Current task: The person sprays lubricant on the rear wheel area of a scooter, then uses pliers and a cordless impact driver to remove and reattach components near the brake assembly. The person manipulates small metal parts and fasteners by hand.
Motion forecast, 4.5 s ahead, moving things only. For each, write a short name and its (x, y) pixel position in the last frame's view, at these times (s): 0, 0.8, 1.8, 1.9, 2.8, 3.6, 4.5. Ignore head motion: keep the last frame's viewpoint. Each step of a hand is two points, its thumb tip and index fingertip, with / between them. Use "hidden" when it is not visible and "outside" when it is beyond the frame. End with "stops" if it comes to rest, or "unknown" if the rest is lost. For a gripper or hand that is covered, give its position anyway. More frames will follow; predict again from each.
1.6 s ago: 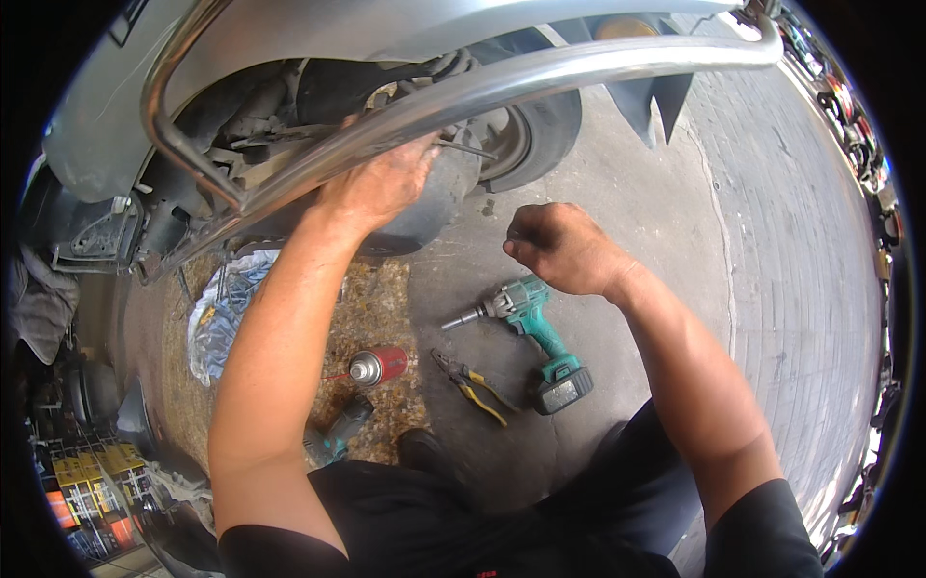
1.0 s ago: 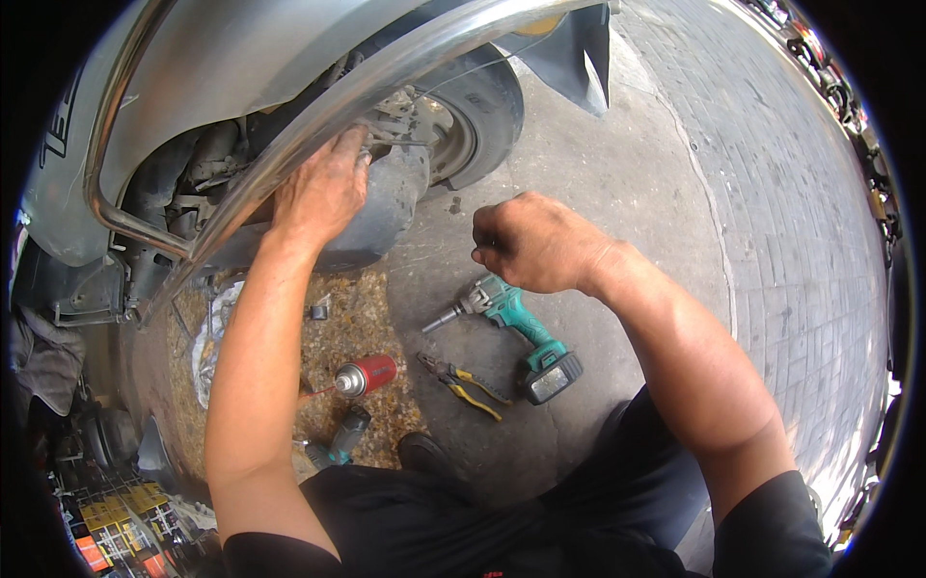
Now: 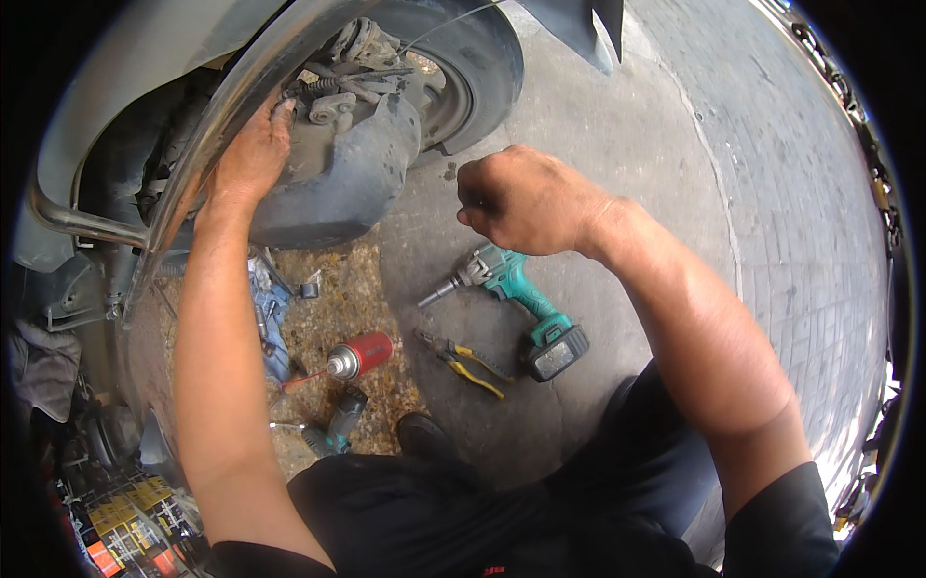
left hand: (281, 103)/(277, 81) (264, 121)/(257, 100) (269, 115)/(275, 94) (269, 115)/(275, 94) (256, 123)/(268, 103) (246, 126)/(258, 102) (267, 117)/(268, 99)
right hand: (475, 214)/(481, 208) (428, 139)/(438, 109) (395, 103)/(384, 62) (395, 103)/(385, 62) (391, 82)/(382, 71) (393, 81)/(370, 61) (401, 74)/(387, 64)

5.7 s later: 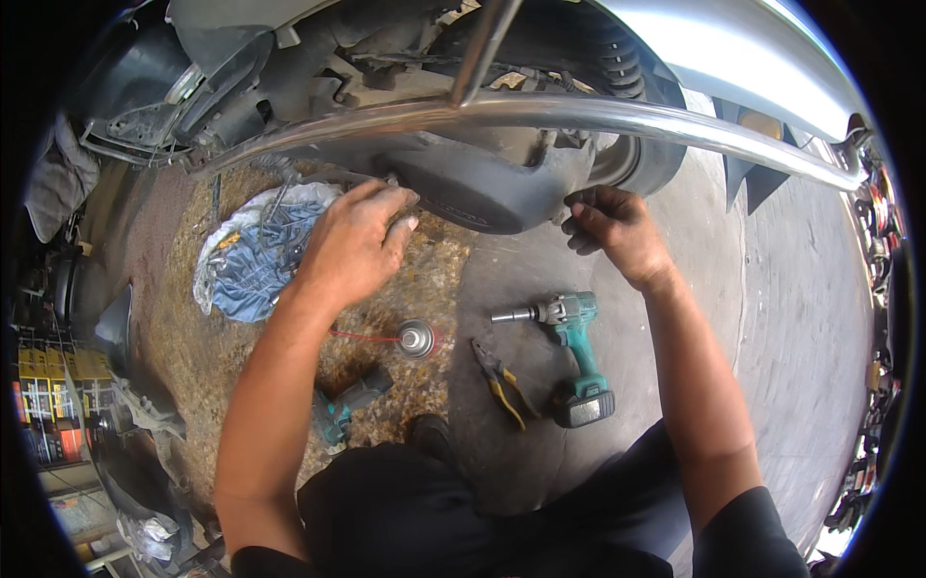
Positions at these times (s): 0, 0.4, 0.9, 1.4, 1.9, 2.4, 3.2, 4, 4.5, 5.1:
left hand: (406, 220)/(404, 193) (380, 279)/(374, 261) (396, 291)/(392, 272) (405, 293)/(400, 273) (421, 294)/(417, 274) (427, 297)/(423, 274) (430, 305)/(423, 283) (356, 128)/(334, 105) (299, 114)/(268, 100) (320, 98)/(292, 88)
right hand: (575, 207)/(568, 209) (535, 235)/(536, 242) (524, 234)/(524, 229) (523, 233)/(525, 231) (525, 233)/(530, 233) (525, 227)/(531, 233) (524, 228)/(533, 236) (522, 228)/(529, 234) stops

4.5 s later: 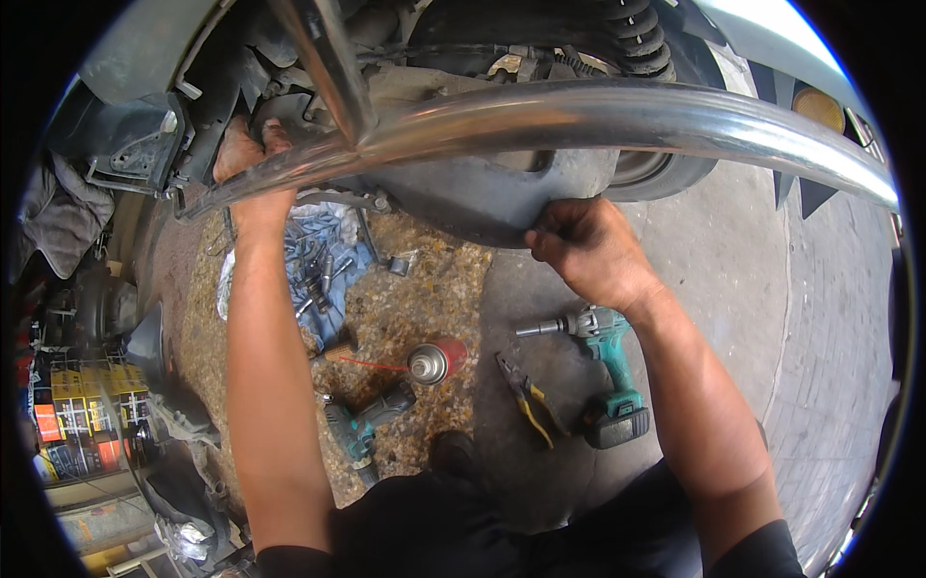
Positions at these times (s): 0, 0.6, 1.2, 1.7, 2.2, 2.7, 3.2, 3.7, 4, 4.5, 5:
left hand: (282, 133)/(248, 123) (300, 113)/(272, 106) (304, 128)/(261, 101) (299, 131)/(269, 103) (301, 132)/(269, 103) (306, 137)/(277, 110) (309, 138)/(276, 107) (294, 194)/(274, 179) (288, 230)/(272, 219) (287, 233)/(278, 217) (290, 225)/(286, 210)
right hand: (531, 238)/(544, 245) (532, 236)/(542, 244) (528, 234)/(537, 239) (528, 237)/(540, 244) (528, 237)/(540, 243) (529, 240)/(541, 246) (531, 240)/(543, 248) (532, 238)/(541, 245) (542, 234)/(554, 247) (560, 221)/(566, 236) (539, 188)/(547, 190)

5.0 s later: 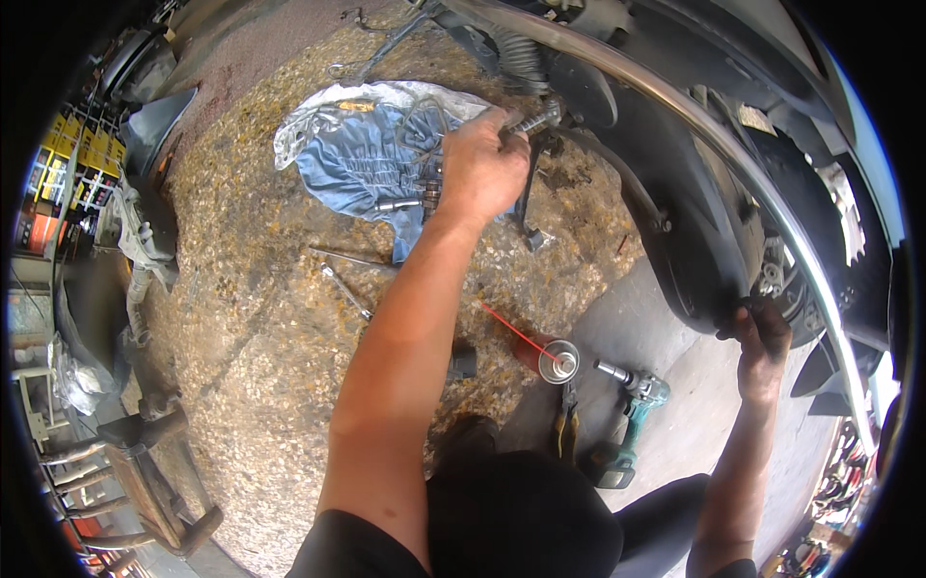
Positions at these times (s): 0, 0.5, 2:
left hand: (518, 133)/(517, 113) (525, 152)/(523, 127) (535, 184)/(533, 154)
right hand: (738, 308)/(733, 308) (763, 264)/(750, 270) (748, 262)/(743, 266)

